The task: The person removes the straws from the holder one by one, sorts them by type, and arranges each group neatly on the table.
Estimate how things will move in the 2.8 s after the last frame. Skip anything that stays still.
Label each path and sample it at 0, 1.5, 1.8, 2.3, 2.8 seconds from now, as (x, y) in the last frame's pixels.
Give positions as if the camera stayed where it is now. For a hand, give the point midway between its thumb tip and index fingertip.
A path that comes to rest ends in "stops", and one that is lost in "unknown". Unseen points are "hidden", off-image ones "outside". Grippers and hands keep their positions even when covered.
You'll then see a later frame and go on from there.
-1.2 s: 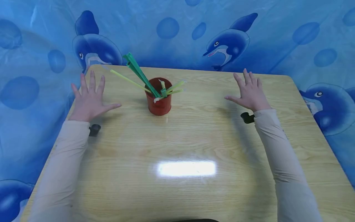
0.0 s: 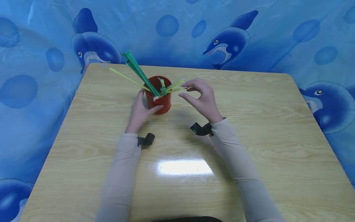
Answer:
wrapped yellow straw: (173, 86) (184, 82) (192, 76) (213, 69) (210, 74)
right hand: (184, 90) (184, 80) (195, 74) (218, 66) (213, 69)

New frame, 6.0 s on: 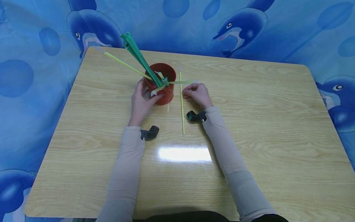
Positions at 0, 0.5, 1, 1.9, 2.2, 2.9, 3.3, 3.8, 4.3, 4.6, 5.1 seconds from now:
wrapped yellow straw: (177, 82) (177, 82) (177, 82) (177, 82) (176, 83) (182, 78) (190, 74) (209, 68) (231, 64) (236, 64) (219, 73)
right hand: (186, 91) (187, 90) (184, 87) (179, 82) (178, 81) (184, 77) (192, 73) (214, 66) (239, 60) (244, 60) (224, 66)

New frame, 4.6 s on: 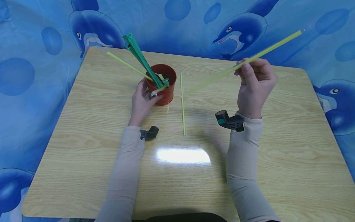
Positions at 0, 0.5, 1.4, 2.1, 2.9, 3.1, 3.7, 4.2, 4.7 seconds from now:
wrapped yellow straw: (237, 66) (221, 74) (197, 95) (192, 101) (188, 102) stops
right hand: (246, 62) (226, 68) (201, 81) (196, 87) (192, 89) stops

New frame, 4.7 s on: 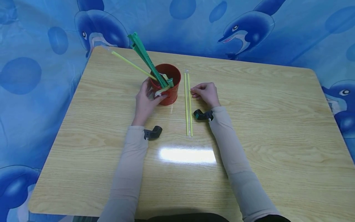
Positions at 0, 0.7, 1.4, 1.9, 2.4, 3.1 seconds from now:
wrapped yellow straw: (165, 76) (165, 76) (165, 76) (165, 76) (165, 78) (175, 71)
right hand: (194, 89) (195, 86) (189, 80) (179, 73) (169, 78) (181, 59)

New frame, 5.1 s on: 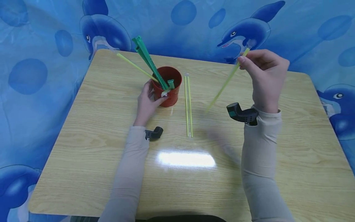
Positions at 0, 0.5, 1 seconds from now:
wrapped yellow straw: (227, 82) (206, 99) (199, 104)
right hand: (244, 56) (215, 63) (203, 70)

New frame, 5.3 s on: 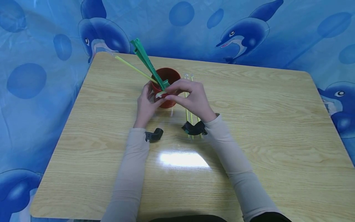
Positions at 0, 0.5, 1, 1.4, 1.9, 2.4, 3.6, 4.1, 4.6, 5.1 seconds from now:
wrapped yellow straw: (164, 93) (161, 92) (162, 92) (176, 84) (192, 76) (207, 70) (243, 67) (237, 71) (232, 81) (222, 90)
right hand: (168, 94) (164, 93) (165, 91) (176, 86) (195, 76) (213, 67) (253, 59) (245, 64) (239, 71) (226, 79)

